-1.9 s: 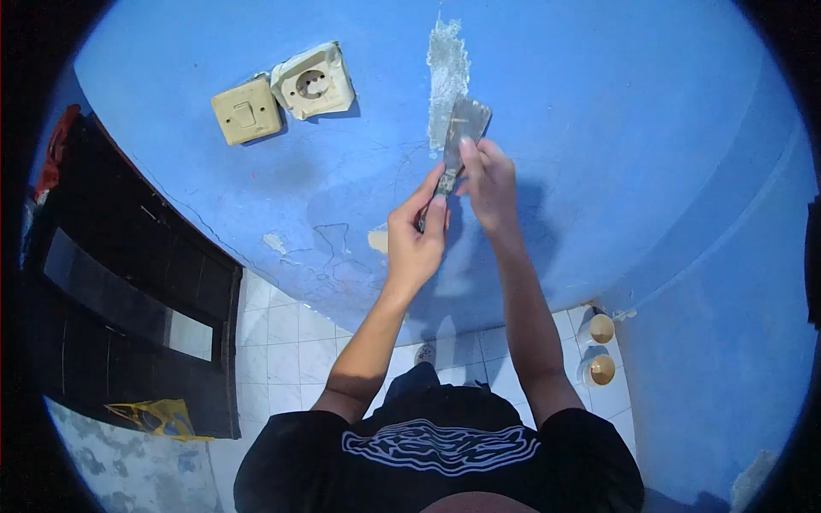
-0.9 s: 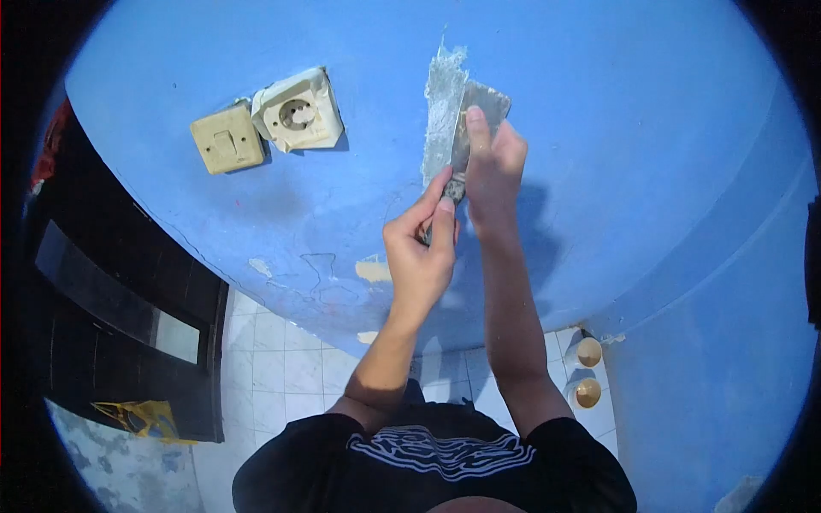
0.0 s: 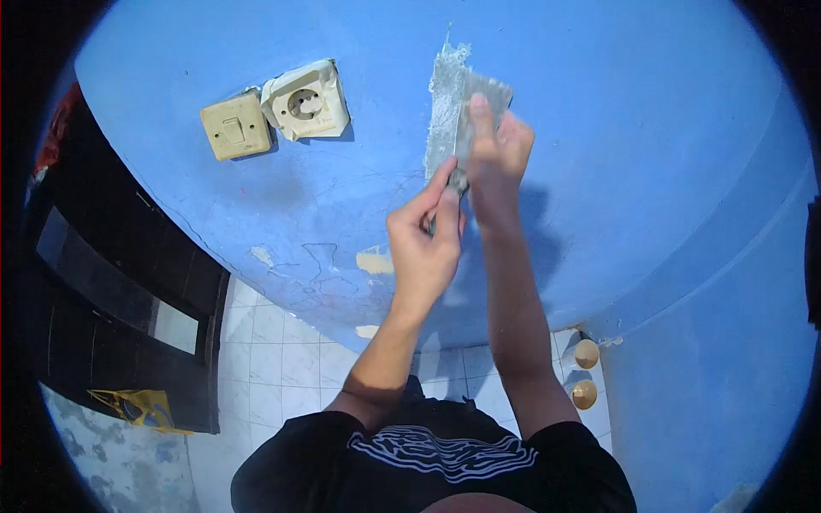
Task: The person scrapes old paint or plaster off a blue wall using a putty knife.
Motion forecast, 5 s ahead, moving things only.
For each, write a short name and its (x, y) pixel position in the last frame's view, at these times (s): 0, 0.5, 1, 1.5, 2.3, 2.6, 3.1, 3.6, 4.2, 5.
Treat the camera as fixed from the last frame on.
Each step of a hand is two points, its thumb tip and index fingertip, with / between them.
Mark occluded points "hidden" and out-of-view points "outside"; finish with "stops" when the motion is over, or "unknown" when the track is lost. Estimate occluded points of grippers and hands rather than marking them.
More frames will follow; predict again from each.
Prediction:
metal putty knife with dark handle: (464, 156) (466, 148) (466, 136) (461, 150) (439, 150) (432, 148) (444, 136) (450, 125) (451, 139) (452, 140)
left hand: (451, 192)/(452, 162) (452, 191)/(454, 162) (450, 172)/(453, 143) (452, 183)/(452, 154) (425, 175)/(430, 145) (415, 175)/(420, 145) (418, 172)/(423, 143) (427, 169)/(429, 141) (431, 179)/(433, 151) (433, 178)/(438, 151)
right hand: (479, 99)/(461, 115) (478, 97)/(463, 104) (476, 82)/(463, 92) (478, 87)/(464, 99) (472, 86)/(448, 104) (463, 89)/(441, 109) (470, 85)/(452, 104) (473, 72)/(455, 92) (474, 80)/(453, 101) (475, 83)/(455, 97)

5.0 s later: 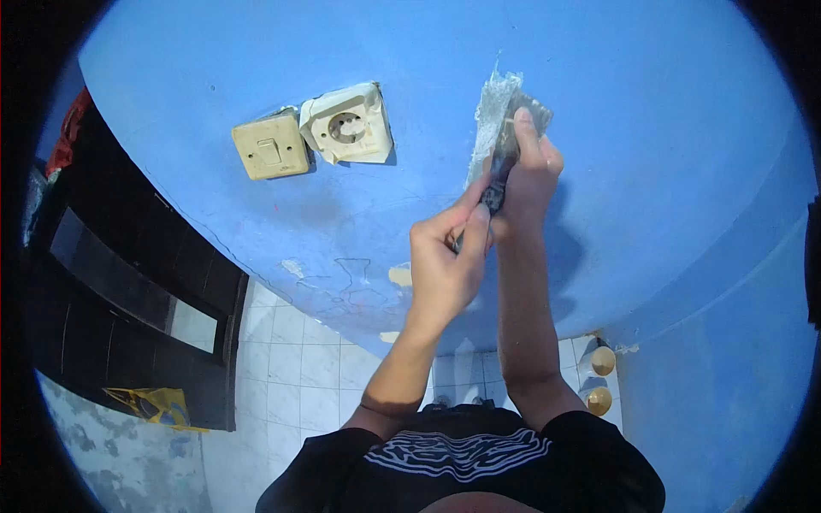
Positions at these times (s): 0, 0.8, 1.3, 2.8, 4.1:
metal putty knife with dark handle: (499, 173) (501, 169) (511, 157) stops
left hand: (481, 212)/(485, 183) (481, 206)/(482, 176) (492, 199)/(493, 166) (484, 196)/(490, 159) (488, 193)/(491, 159)
right hand: (522, 115)/(501, 126) (526, 109)/(506, 132) (534, 99)/(511, 121) (531, 94)/(506, 108) (537, 93)/(513, 124)

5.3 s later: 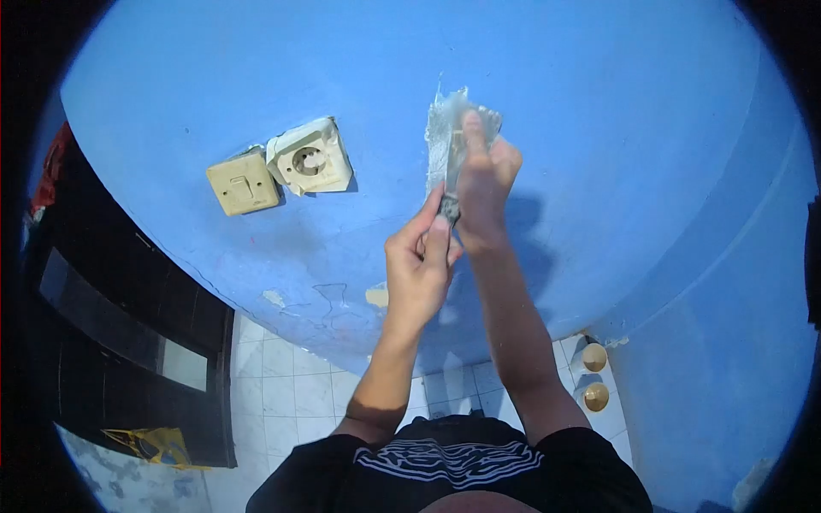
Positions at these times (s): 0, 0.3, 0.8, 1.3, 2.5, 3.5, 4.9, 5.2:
metal putty knife with dark handle: (453, 182) (454, 177) (456, 184) (460, 184) (438, 235) (452, 177) (453, 191) (444, 193)
left hand: (444, 213)/(444, 181) (442, 203)/(446, 176) (444, 211)/(450, 183) (452, 209)/(454, 182) (424, 280)/(422, 242) (445, 216)/(437, 178) (455, 235)/(438, 205) (442, 235)/(428, 208)
right hand: (474, 109)/(455, 125) (478, 106)/(457, 118) (480, 112)/(458, 132) (482, 110)/(461, 129) (493, 311)/(504, 284) (442, 160)/(434, 132) (428, 161)/(434, 136) (424, 157)/(433, 136)

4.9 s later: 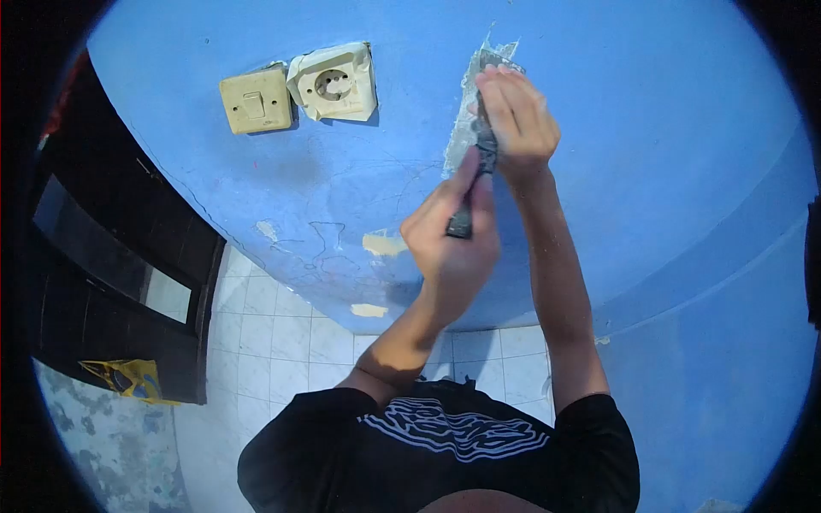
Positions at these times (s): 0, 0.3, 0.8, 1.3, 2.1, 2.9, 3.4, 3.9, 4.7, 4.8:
metal putty knife with dark handle: (485, 141) (473, 142) (469, 142) (474, 143) (471, 154) (483, 129) (481, 138) (480, 150) (481, 149) (484, 141)
left hand: (479, 186)/(468, 151) (464, 185)/(455, 153) (461, 176)/(452, 144) (472, 175)/(459, 149) (465, 183)/(453, 156) (470, 170)/(460, 146) (468, 174)/(459, 148) (472, 183)/(464, 156) (469, 178)/(460, 148) (474, 175)/(464, 145)
right hand: (462, 107)/(475, 82) (459, 102)/(472, 82) (476, 107)/(478, 83) (482, 115)/(476, 91) (480, 122)/(476, 92) (489, 96)/(484, 71) stops

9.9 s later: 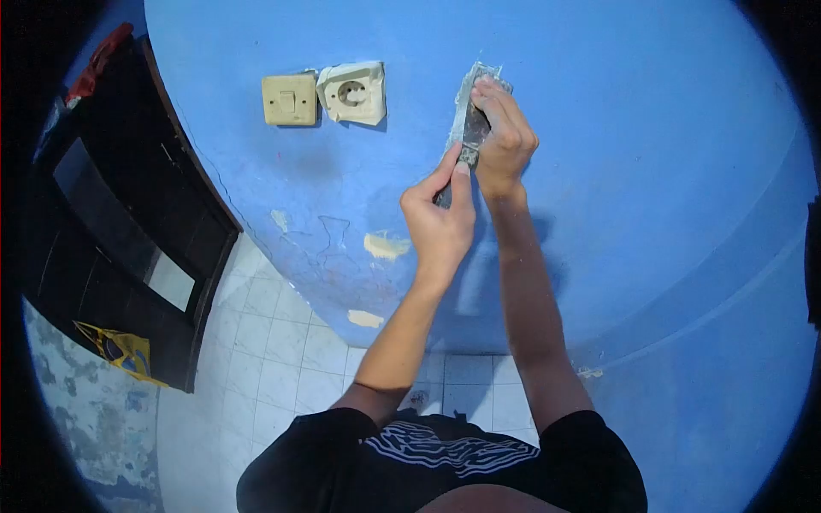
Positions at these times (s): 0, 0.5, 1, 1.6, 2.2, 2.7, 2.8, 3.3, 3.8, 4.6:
metal putty knife with dark handle: (471, 145) (473, 141) (447, 289) (440, 272) (402, 285) (404, 294) (404, 278) (409, 200) (407, 188) (416, 185)
left hand: (461, 173)/(455, 151) (463, 161)/(456, 139) (432, 302)/(433, 286) (427, 300)/(426, 287) (381, 305)/(380, 295) (384, 310)/(379, 304) (386, 292)/(381, 285) (386, 206)/(384, 205) (361, 203)/(361, 238) (383, 184)/(380, 220)
right hand: (479, 109)/(475, 100) (487, 105)/(479, 92) (496, 374)/(492, 375) (501, 397)/(499, 394) (465, 310)/(461, 316) (440, 342)/(443, 333) (430, 306)/(437, 275) (402, 163)/(423, 186) (400, 154)/(418, 178) (410, 147)/(427, 170)

